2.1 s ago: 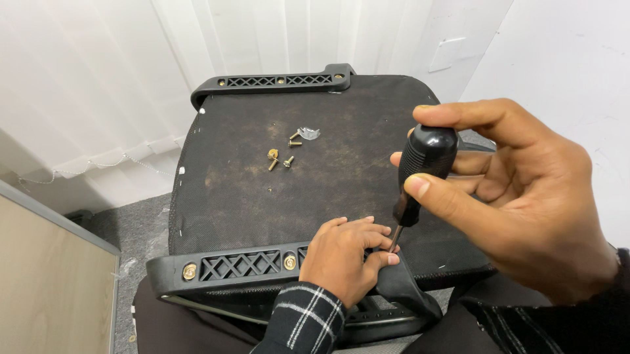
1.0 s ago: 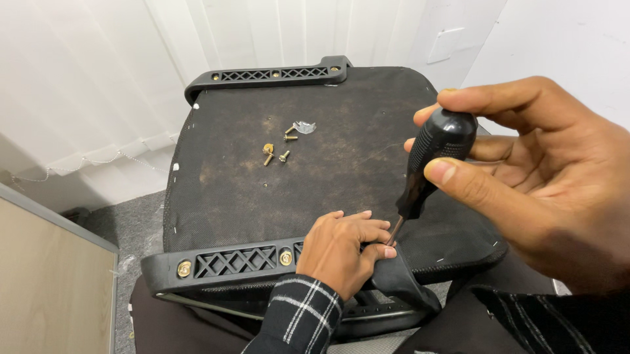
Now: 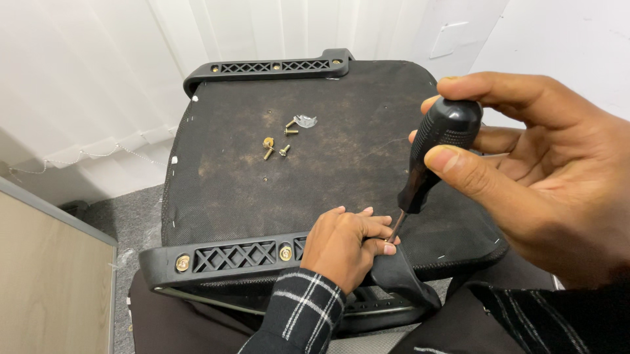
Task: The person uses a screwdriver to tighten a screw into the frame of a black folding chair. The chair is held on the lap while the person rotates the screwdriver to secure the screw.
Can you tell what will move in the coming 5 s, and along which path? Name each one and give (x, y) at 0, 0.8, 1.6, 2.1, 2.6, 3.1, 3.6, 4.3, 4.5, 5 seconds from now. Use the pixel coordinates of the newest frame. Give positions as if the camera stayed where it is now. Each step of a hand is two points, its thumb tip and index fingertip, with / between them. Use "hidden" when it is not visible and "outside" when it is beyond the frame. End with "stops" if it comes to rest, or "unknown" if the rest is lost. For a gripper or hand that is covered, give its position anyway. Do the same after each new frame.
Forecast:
black-handled screwdriver: (434, 159) (441, 160) (450, 160) (444, 155) (446, 152) (447, 158) (441, 151) (445, 150) (443, 148) (452, 154)
brass screw: hidden hidden (394, 240) (391, 241) (388, 241) (388, 241) (387, 241) (378, 244) stops
left hand: (394, 243)/(394, 243) (396, 247)/(389, 244) (393, 248)/(391, 242) (393, 249)/(386, 243) (390, 246)/(384, 242) (392, 247)/(386, 243) (391, 247)/(385, 244) (402, 276)/(383, 225) (401, 269)/(390, 232) (405, 279)/(380, 226)
right hand: (451, 160)/(450, 95) (449, 159)/(455, 102) (452, 157)/(490, 100) (465, 158)/(472, 89) (456, 151)/(486, 88) (455, 159)/(486, 94) (440, 161)/(466, 78) (458, 166)/(476, 79) (455, 164)/(476, 78) (450, 165)/(483, 84)

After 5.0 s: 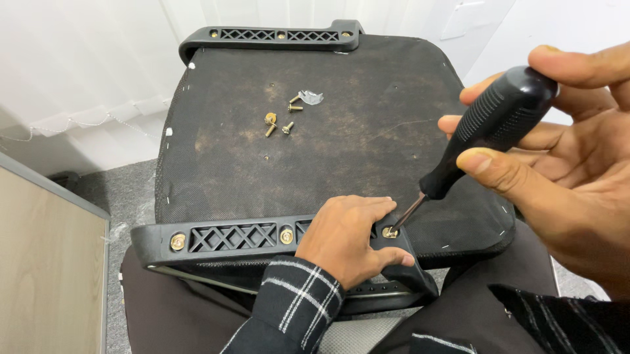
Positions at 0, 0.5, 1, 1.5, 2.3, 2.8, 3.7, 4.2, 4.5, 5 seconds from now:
black-handled screwdriver: (478, 136) (446, 139) (446, 139) (454, 138) (471, 136) (488, 127) (506, 146) (498, 147) (491, 154) (473, 146)
left hand: (409, 267)/(385, 212) (414, 264)/(377, 201) (414, 262)/(379, 203) (399, 236)/(396, 231) (399, 237)/(393, 228) (400, 246)/(393, 218) (402, 247)/(389, 210) (396, 236)/(392, 229) (394, 235)/(394, 227) (395, 243)/(389, 216)
right hand: (474, 148)/(525, 54) (458, 149)/(489, 66) (449, 155)/(489, 75) (468, 149)/(494, 68) (474, 140)/(528, 59) (492, 132)/(548, 42) (495, 155)/(562, 75) (457, 174)/(508, 100) (455, 168)/(538, 73) (490, 144)/(527, 45)

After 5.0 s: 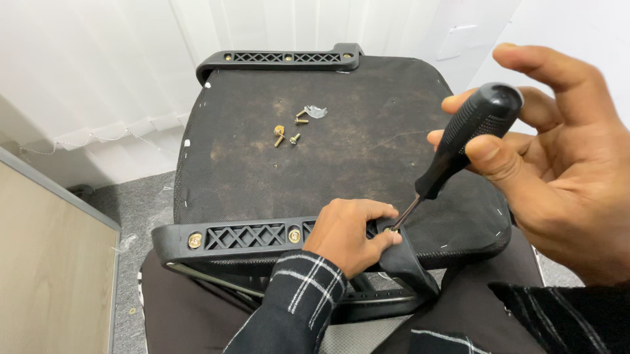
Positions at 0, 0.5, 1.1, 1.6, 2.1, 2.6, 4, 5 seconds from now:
black-handled screwdriver: (461, 145) (452, 149) (457, 150) (451, 149) (441, 150) (432, 150) (469, 139) (457, 141)
left hand: (396, 242)/(391, 218) (400, 294)/(379, 211) (404, 285)/(378, 206) (406, 283)/(380, 205) stops
right hand: (474, 142)/(501, 60) (458, 152)/(464, 87) (477, 149)/(488, 88) (489, 140)/(473, 87) (458, 148)/(456, 88) (443, 149)/(443, 89) (504, 131)/(505, 76) (472, 147)/(505, 85)

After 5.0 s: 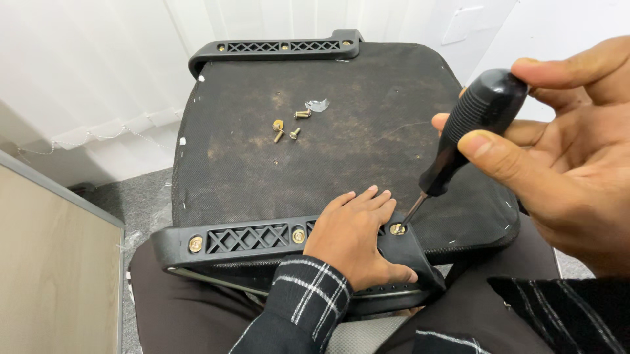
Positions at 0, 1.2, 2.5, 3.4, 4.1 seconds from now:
black-handled screwdriver: (465, 137) (444, 157) (477, 140) (486, 141) (485, 147)
left hand: (413, 281)/(386, 201) (404, 236)/(394, 228) (396, 239)/(397, 225) (394, 233)/(394, 231) (398, 233)/(395, 230)
right hand: (480, 142)/(518, 74) (449, 168)/(466, 110) (497, 142)/(523, 68) (481, 140)/(526, 65) (475, 146)/(526, 72)

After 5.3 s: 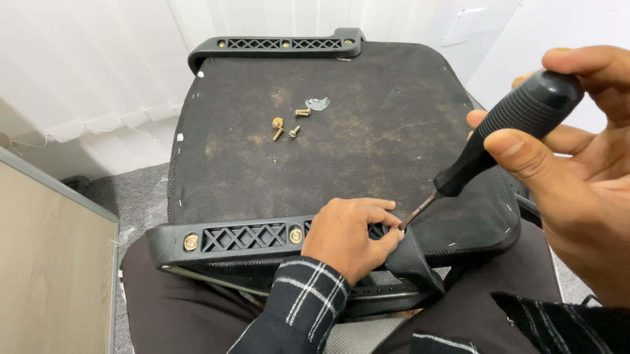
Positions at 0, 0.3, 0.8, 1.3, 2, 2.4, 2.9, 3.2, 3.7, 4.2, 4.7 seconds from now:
black-handled screwdriver: (497, 136) (496, 133) (497, 134) (491, 136) (492, 140) (497, 140) (488, 140) (489, 139) (481, 142) (473, 137) (460, 140)
brass screw: (402, 228) (397, 230) (397, 228) (398, 224) (398, 225) (399, 224) (396, 223) (396, 225) (393, 225) stops
left hand: (397, 236)/(396, 231) (402, 233)/(396, 220) (403, 237)/(396, 213) (400, 231)/(398, 224) (399, 232)/(396, 226) (400, 231)/(394, 225) (400, 229)/(400, 222) (400, 228)/(397, 222) (398, 232)/(396, 225) (403, 240)/(395, 222) (415, 249)/(389, 202)
right hand: (496, 137)/(539, 68) (506, 136)/(540, 58) (519, 142)/(534, 69) (524, 140)/(514, 72) (537, 138)/(517, 73) (542, 139)/(525, 74) (534, 135)/(499, 78) (532, 134)/(500, 76) (521, 129)/(487, 77) (496, 143)/(483, 81) (463, 148)/(490, 70)

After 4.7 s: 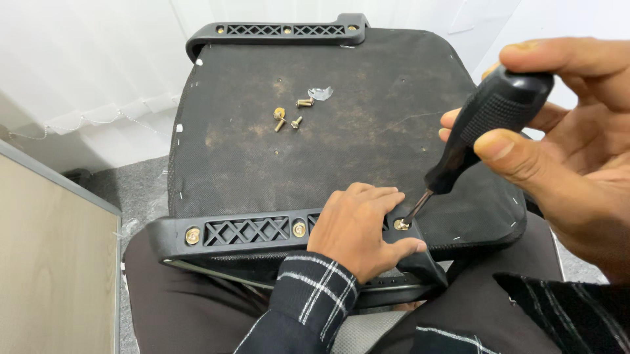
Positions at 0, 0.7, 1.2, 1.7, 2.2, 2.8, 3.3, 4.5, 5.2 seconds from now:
black-handled screwdriver: (479, 136) (462, 146) (461, 144) (463, 147) (464, 147) (478, 139) (486, 136) (496, 136) (505, 134)
brass screw: (402, 224) (410, 224) (411, 224) (414, 223) (416, 223) (421, 222) stops
left hand: (424, 247)/(396, 198) (416, 232)/(405, 218) (411, 229)/(401, 222) (409, 228)/(400, 224) (409, 230)/(403, 223) (409, 227)/(404, 222) (415, 235)/(401, 226) (411, 228)/(402, 225) (408, 227)/(404, 224)
right hand: (483, 144)/(516, 61) (468, 159)/(480, 83) (486, 152)/(487, 78) (492, 157)/(494, 94) (464, 157)/(499, 93) (492, 151)/(517, 82) (479, 145)/(532, 79) (488, 146)/(522, 62) (524, 133)/(552, 50)

